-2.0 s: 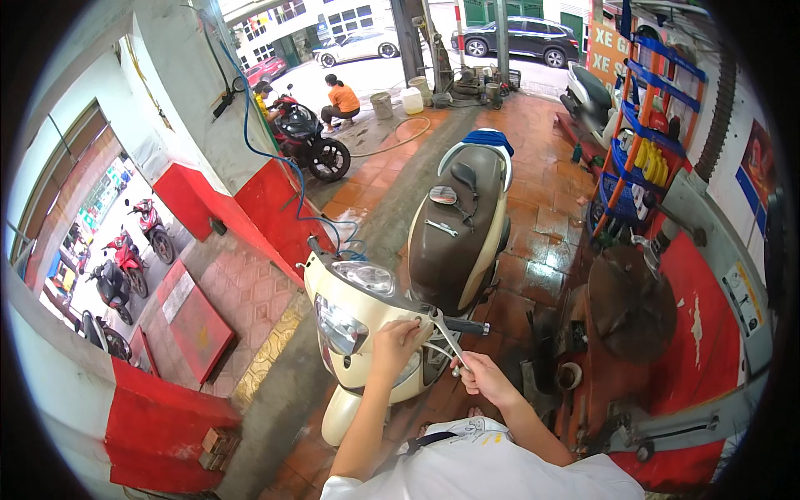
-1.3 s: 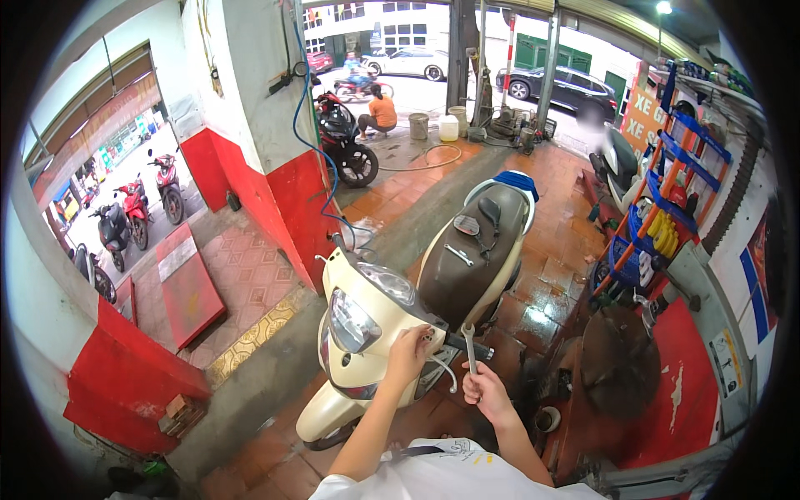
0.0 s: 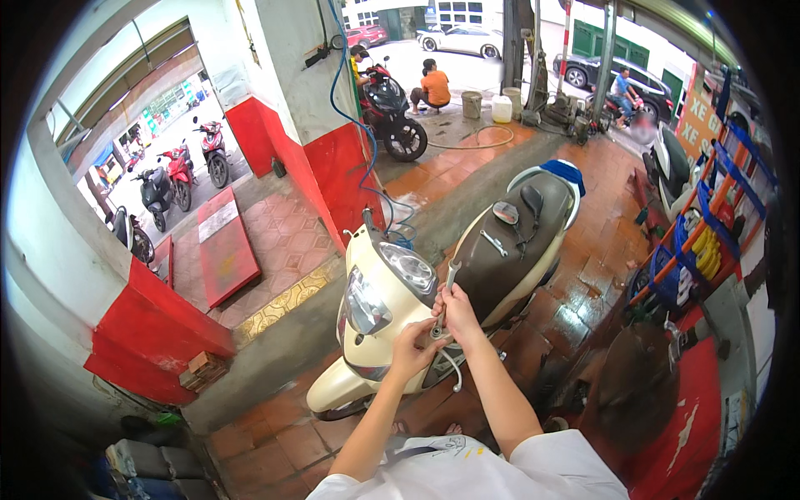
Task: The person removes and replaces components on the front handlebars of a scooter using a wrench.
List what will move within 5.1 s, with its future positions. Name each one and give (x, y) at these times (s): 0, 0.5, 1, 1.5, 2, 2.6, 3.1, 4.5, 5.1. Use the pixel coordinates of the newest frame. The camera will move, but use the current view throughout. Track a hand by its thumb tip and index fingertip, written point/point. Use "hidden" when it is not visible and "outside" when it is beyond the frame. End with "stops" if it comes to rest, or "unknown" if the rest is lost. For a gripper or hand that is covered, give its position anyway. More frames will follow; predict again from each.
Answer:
large silver combination wrench: (446, 295) (467, 306) (474, 358) (458, 360) (593, 333) (597, 362) (464, 347) hidden (479, 334)
left hand: (440, 338)/(434, 319) (446, 340)/(446, 328) (442, 342)/(445, 329) (444, 341)/(447, 323) (438, 334)/(437, 318) (441, 334)/(440, 320) (445, 339)/(444, 320) (454, 339)/(454, 328) (449, 332)/(451, 328)
right hand: (444, 288)/(440, 289) (470, 297)/(472, 287) (484, 374)/(492, 371) (462, 376)/(466, 372) (571, 379)/(541, 370) (571, 380)/(536, 391) (472, 357)/(470, 365) (400, 327)/(414, 321) (498, 325)/(496, 334)

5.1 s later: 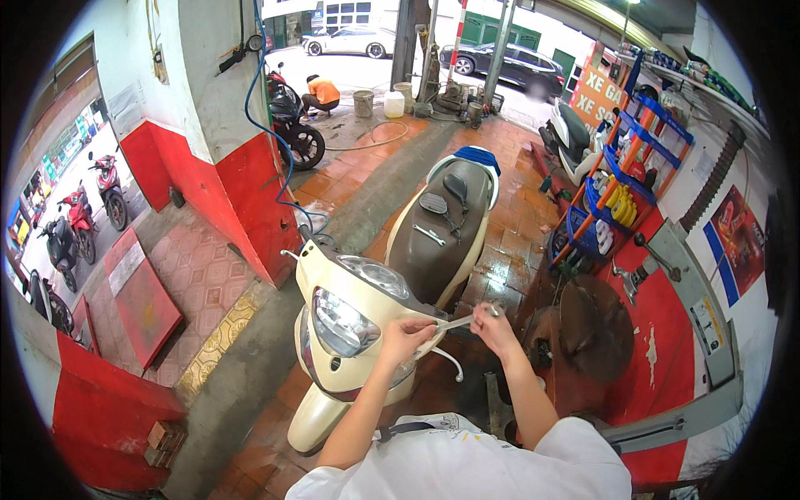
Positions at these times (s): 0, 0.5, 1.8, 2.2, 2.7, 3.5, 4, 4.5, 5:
large silver combination wrench: (462, 321) (425, 369) (436, 368) (418, 311) (442, 363) (460, 327) (395, 347) (458, 319) (417, 359)
left hand: (434, 329)/(433, 324) (428, 329)/(430, 323) (422, 348)/(423, 333) (409, 351)/(408, 345) (427, 344)/(428, 326) (434, 339)/(427, 321) (417, 344)/(416, 328) (428, 341)/(426, 328) (422, 345)/(421, 333)
right hand: (478, 308)/(478, 317) (426, 382)/(422, 376) (438, 376)/(431, 373) (402, 294)/(408, 296) (452, 387)/(442, 377) (478, 324)/(479, 326) (385, 360)/(380, 354) (474, 308)/(483, 312) (410, 386)/(405, 380)

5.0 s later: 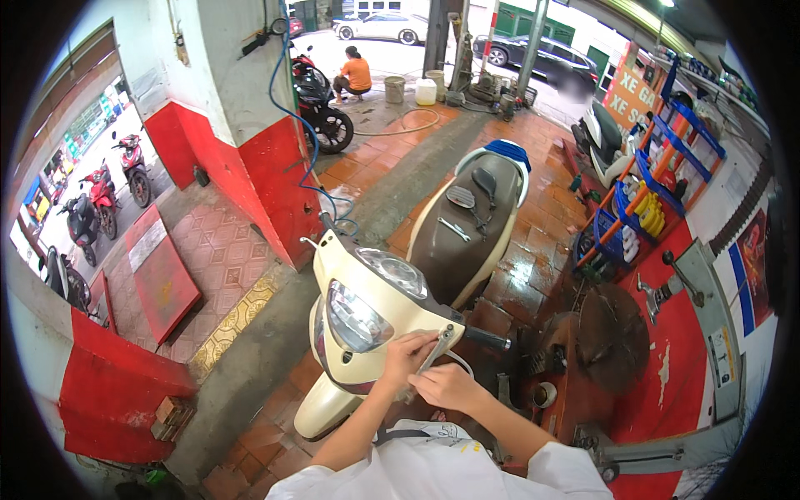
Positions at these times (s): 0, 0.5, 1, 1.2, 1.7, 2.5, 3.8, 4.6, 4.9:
large silver combination wrench: (429, 361) (457, 300) (456, 365) (435, 355) (435, 306) (436, 372) (464, 363) (440, 364) (438, 363)
left hand: (435, 347)/(436, 334) (444, 343)/(438, 330) (444, 348)/(445, 329) (438, 345)/(442, 331) (447, 336)/(443, 332) (439, 348)/(444, 331) (448, 347)/(447, 331) (420, 347)/(419, 343) (416, 343)/(415, 342)
right hand: (419, 388)/(414, 382) (458, 279)/(463, 282) (457, 387)/(454, 383) (429, 383)/(421, 377) (418, 285)/(428, 288) (435, 397)/(428, 390) (478, 390)/(476, 384) (430, 369)/(444, 380) (423, 371)/(444, 380)

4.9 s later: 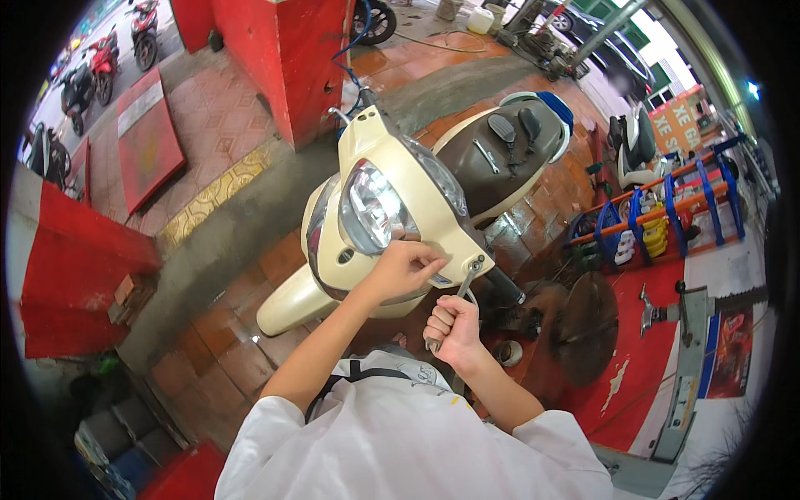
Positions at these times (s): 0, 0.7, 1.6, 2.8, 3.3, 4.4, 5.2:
large silver combination wrench: (459, 295) (461, 285) (439, 282) (439, 275) (542, 235) (483, 151) (475, 138)
left hand: (440, 265)/(438, 263) (511, 314)/(518, 296) (502, 290)/(499, 287) (446, 394)/(442, 388) (483, 310)/(478, 305) (494, 179)/(490, 178) (448, 143)/(441, 135)
right hand: (440, 300)/(459, 316) (434, 296)/(438, 311) (400, 295)/(420, 304) (440, 273)/(428, 272) (537, 248)/(523, 251) (486, 163)/(489, 163) (469, 165)/(462, 159)

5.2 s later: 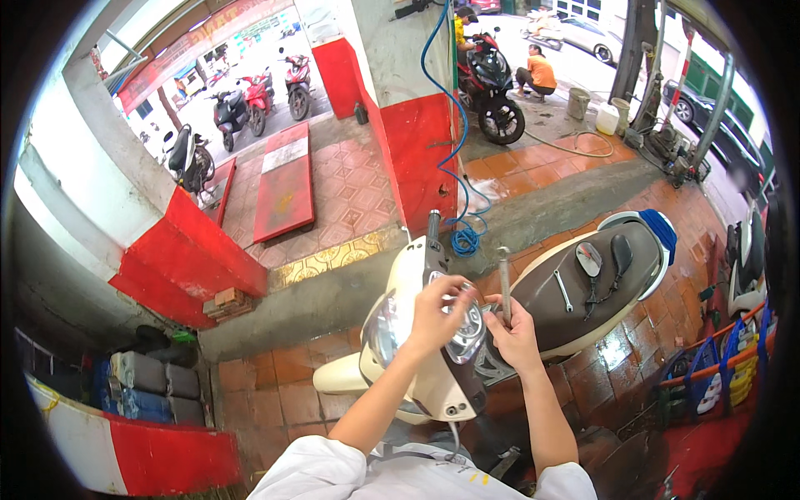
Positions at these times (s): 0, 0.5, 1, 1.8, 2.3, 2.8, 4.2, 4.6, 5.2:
large silver combination wrench: (505, 286) (461, 262) (442, 236) (443, 251) stops
left hand: (469, 290)/(466, 281) (415, 243)/(418, 236) (416, 248)/(422, 242) (415, 264)/(426, 250) (423, 258)/(426, 248) (418, 256)/(425, 248) (417, 255)/(422, 245) (414, 255)/(422, 244) (421, 255)/(421, 247)
right hand: (489, 315)/(487, 307) (464, 285)/(462, 284) (443, 254)/(444, 251) (446, 267)/(445, 266) (448, 269)/(449, 268) stops

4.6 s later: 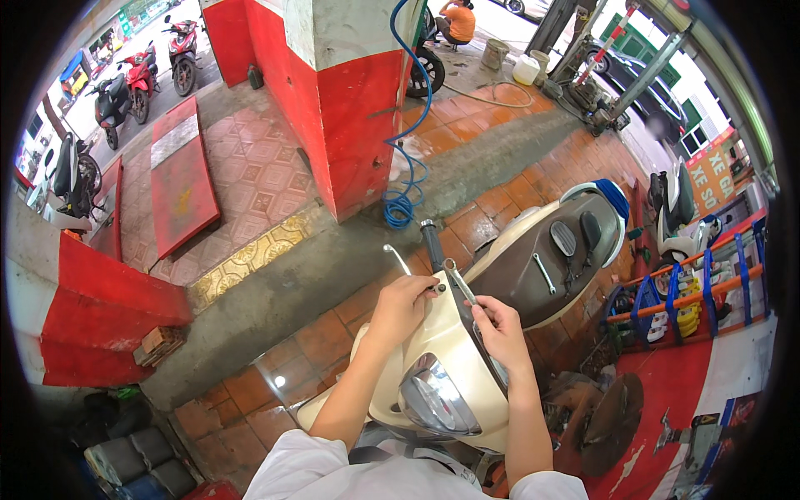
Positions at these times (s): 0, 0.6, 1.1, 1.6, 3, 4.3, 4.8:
large silver combination wrench: (462, 287) (459, 285) (455, 274) (448, 276) (443, 272) (444, 274) (434, 272)
left hand: (423, 294)/(434, 280) (433, 293)/(431, 282) (429, 285)/(430, 276) (422, 279)/(424, 269) (421, 276)/(418, 261) (426, 277)/(417, 260) (432, 279)/(427, 281)
right hand: (474, 309)/(469, 305) (472, 306)/(467, 303) (466, 295)/(461, 288) (458, 289)/(453, 282) (452, 288)/(448, 281) (453, 287)/(449, 281) (449, 303)/(448, 275)

